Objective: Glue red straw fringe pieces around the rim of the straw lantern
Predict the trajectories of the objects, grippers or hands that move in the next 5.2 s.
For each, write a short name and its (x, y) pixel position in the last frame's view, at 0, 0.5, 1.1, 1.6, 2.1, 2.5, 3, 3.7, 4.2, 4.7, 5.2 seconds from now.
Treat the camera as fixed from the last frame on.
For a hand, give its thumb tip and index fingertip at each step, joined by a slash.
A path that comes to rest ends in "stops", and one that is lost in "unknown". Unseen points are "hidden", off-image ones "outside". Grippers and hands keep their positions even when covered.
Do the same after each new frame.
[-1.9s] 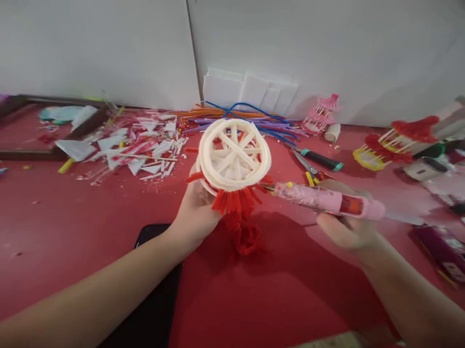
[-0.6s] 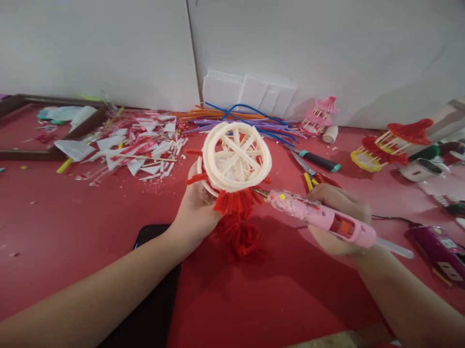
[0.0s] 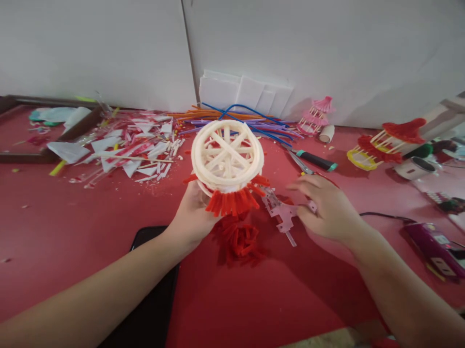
cream straw lantern with red fringe: (227, 164) (251, 183) (255, 184) (244, 177) (230, 159) (234, 161) (225, 159) (228, 167) (254, 183) (250, 180) (247, 178)
short red fringe piece: hidden hidden hidden hidden hidden hidden (250, 238) (270, 211) (284, 206) (281, 201) (279, 200)
left hand: (253, 206)/(239, 175) (266, 224)/(267, 185) (266, 231)/(270, 190) (261, 223)/(253, 186) (249, 199)/(236, 175) (246, 190)/(229, 174) (243, 191)/(228, 170) (254, 205)/(249, 179) (263, 221)/(249, 167) (262, 219)/(249, 167) (268, 223)/(256, 168)
right hand: (299, 205)/(287, 192) (288, 211)/(283, 213) (294, 222)/(284, 225) (303, 224)/(297, 222) (258, 249)/(245, 239) (253, 245)/(245, 243) (261, 240)/(256, 244) (283, 218)/(277, 213) (296, 215)/(288, 210) (289, 213)/(278, 209) (287, 213)/(282, 214)

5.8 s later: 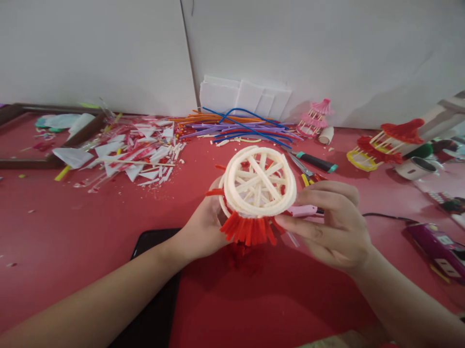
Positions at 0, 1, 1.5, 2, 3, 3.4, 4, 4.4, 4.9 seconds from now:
cream straw lantern with red fringe: (257, 189) (260, 189) (240, 179) (221, 170) (249, 183) (243, 179) (254, 187) stops
short red fringe piece: hidden hidden hidden (253, 242) (271, 219) (268, 208) hidden hidden hidden
right hand: (296, 219)/(279, 221) (299, 240)/(287, 223) (260, 255)/(248, 241) (263, 243)/(253, 249) (286, 217)/(273, 215) (282, 214)/(270, 214) (279, 220)/(278, 222) (280, 219)/(274, 222) (280, 222)/(276, 225)

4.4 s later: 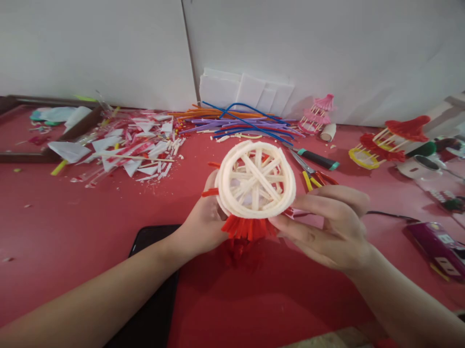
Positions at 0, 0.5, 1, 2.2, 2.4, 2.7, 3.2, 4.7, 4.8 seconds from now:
left hand: (271, 221)/(268, 177) (273, 218)/(272, 194) (272, 222)/(266, 175) (272, 225)/(266, 179) (274, 222)/(264, 171) (274, 222)/(266, 172) (278, 223)/(268, 167) stops
right hand: (281, 217)/(274, 219) (281, 219)/(276, 223) (284, 232)/(276, 221) (292, 230)/(280, 220) (291, 229)/(278, 220) (289, 233)/(278, 219) (306, 228)/(298, 221) (284, 230)/(297, 233) (286, 231)/(295, 238)

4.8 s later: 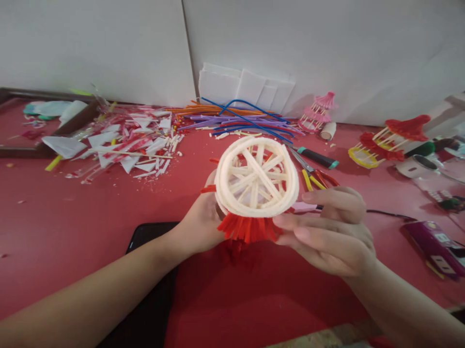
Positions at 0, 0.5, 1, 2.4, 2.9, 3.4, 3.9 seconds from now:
left hand: (273, 227)/(264, 164) (273, 232)/(273, 179) (271, 233)/(274, 192) (272, 221)/(246, 154) (266, 215)/(243, 155) (260, 215)/(240, 157) (262, 219)/(251, 165)
right hand: (284, 229)/(294, 236) (281, 236)/(291, 243) (285, 241)/(289, 243) (279, 219)/(281, 212) (280, 217)/(279, 209) (278, 219)/(276, 212) (288, 209)/(292, 200)

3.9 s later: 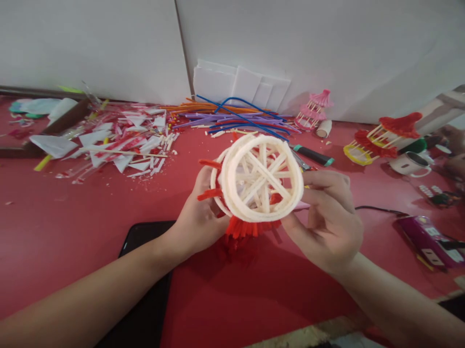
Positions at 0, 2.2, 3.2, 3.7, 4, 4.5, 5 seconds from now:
cream straw lantern with red fringe: (258, 183) (215, 160) (211, 158) (203, 151) (205, 151) (210, 154) (238, 170)
pink hot glue gun: (301, 206) (316, 205) (290, 200) (281, 198) (278, 195) stops
short red fringe piece: hidden hidden hidden hidden hidden (247, 240) (274, 193)
left hand: (258, 217)/(246, 163) (244, 196)/(235, 172) (241, 192)/(233, 182) (235, 185)/(226, 155) (233, 187)/(227, 166) (238, 191)/(234, 171) (259, 206)/(236, 156)
right hand: (283, 207)/(287, 198) (300, 209)/(302, 210) unknown

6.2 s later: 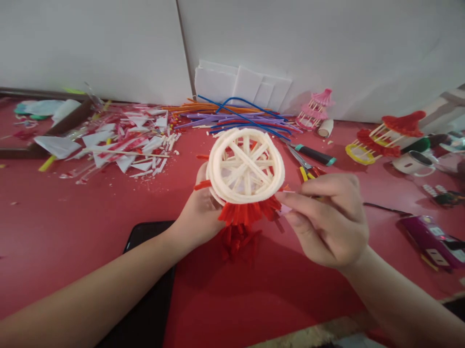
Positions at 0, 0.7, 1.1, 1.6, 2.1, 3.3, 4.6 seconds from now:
cream straw lantern with red fringe: (245, 173) (252, 178) (254, 180) (257, 183) (255, 182) (259, 186) (261, 184)
left hand: (266, 212)/(256, 173) (267, 213)/(263, 182) (269, 217)/(265, 182) (269, 221)/(268, 194) (275, 222)/(271, 182) (270, 224)/(260, 188) (276, 225)/(266, 166)
right hand: (289, 212)/(276, 198) (280, 216)/(269, 208) (281, 215)/(271, 210) (278, 226)/(273, 209) (295, 232)/(283, 210) (274, 213)/(276, 202) (279, 206)/(286, 193)

